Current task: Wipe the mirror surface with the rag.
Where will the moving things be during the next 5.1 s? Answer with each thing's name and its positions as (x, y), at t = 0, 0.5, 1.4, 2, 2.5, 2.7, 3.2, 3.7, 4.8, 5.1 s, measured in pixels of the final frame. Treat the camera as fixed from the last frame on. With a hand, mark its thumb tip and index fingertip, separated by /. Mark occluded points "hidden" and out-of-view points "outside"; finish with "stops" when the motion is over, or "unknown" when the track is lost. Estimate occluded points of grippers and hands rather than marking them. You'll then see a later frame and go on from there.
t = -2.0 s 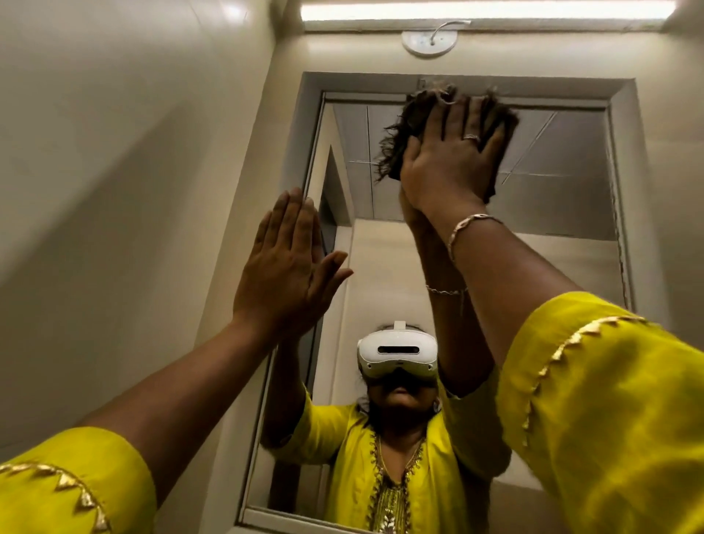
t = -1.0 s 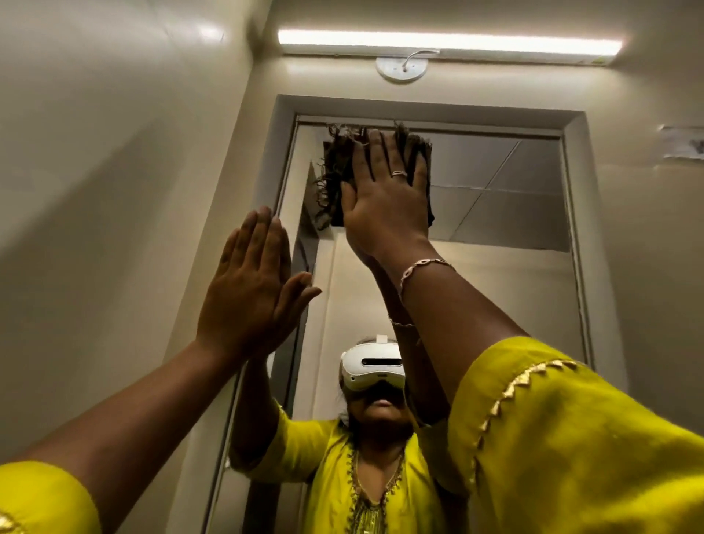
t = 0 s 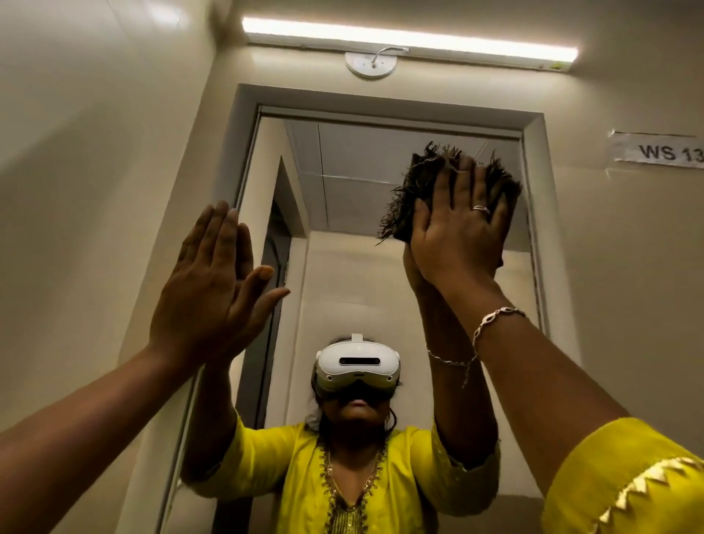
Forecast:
dark checkered rag with frayed edge: (453, 204) (308, 202) (382, 228) (491, 236) (391, 256) (314, 252) (279, 260) (399, 278) (366, 301) (273, 286)
left hand: (282, 272)/(233, 212) (262, 264)/(228, 206) (276, 267)/(222, 208) (276, 265)/(224, 205) (266, 269)/(219, 207) (246, 259)/(215, 200) (251, 261)/(218, 200) (283, 271)/(228, 212) (262, 291)/(228, 235) (232, 279)/(221, 230)
right hand: (422, 197)/(448, 159) (271, 196)/(295, 150) (351, 231)/(363, 183) (461, 238)/(478, 191) (351, 249)/(382, 203) (273, 245)/(304, 195) (235, 268)/(254, 208) (364, 281)/(379, 229) (326, 302)/(353, 254) (232, 285)/(263, 230)

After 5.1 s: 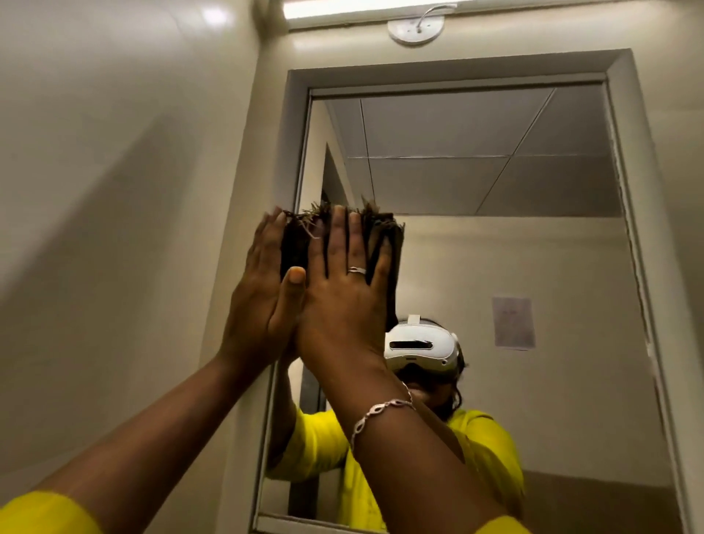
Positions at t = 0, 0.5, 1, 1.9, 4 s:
dark checkered rag with frayed edge: (340, 266) (354, 280) (503, 307) (524, 330) (580, 377)
left hand: (307, 259)/(286, 216) (317, 265)/(283, 213) (343, 274)/(289, 221) (342, 321)/(287, 255) (319, 334)/(277, 275)
right hand: (302, 268)/(326, 212) (316, 281)/(336, 226) (464, 312)/(474, 255) (475, 330)/(504, 278) (529, 381)/(558, 320)

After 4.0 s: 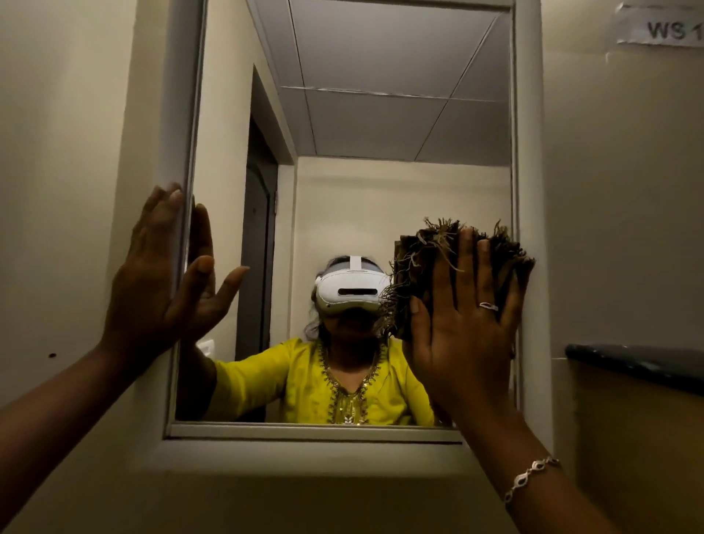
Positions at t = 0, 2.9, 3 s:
dark checkered rag with frayed edge: (458, 286) (437, 341) (405, 346)
right hand: (419, 292)/(446, 240) (394, 349)/(422, 292) (362, 356)/(390, 301)

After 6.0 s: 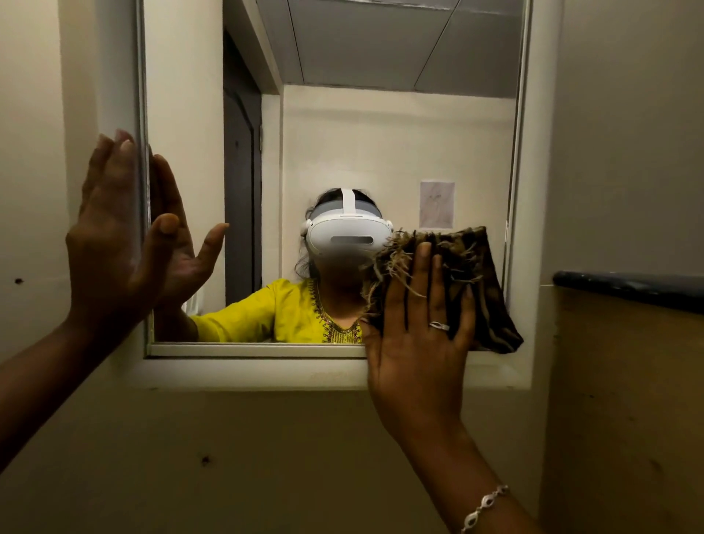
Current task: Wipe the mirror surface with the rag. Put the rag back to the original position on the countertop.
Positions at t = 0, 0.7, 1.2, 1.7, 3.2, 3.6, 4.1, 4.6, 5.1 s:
dark checkered rag with frayed edge: (440, 291) (422, 293) (275, 290) (209, 292) (426, 367) (381, 463) (457, 510) outside outside
right hand: (369, 311)/(405, 255) (371, 317)/(381, 254) (223, 318)/(235, 248) (156, 358)/(151, 274) (394, 383)/(396, 356) (390, 395)/(361, 386) (473, 437)/(439, 366) outside outside

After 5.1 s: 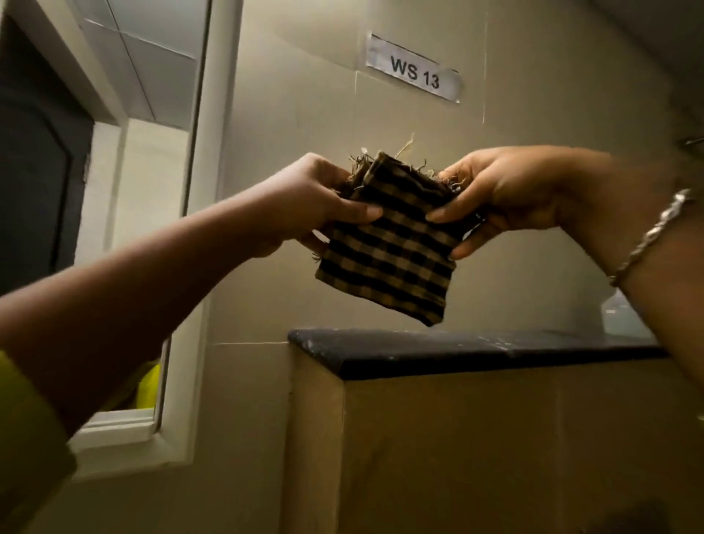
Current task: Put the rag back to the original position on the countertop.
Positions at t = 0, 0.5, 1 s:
dark checkered rag with frayed edge: (394, 239) (361, 306) (396, 339)
left hand: (381, 218)/(377, 212) (341, 305)/(348, 287) (388, 335)/(369, 342)
right hand: (433, 223)/(410, 222) (397, 289)/(372, 285) (416, 310)/(399, 331)

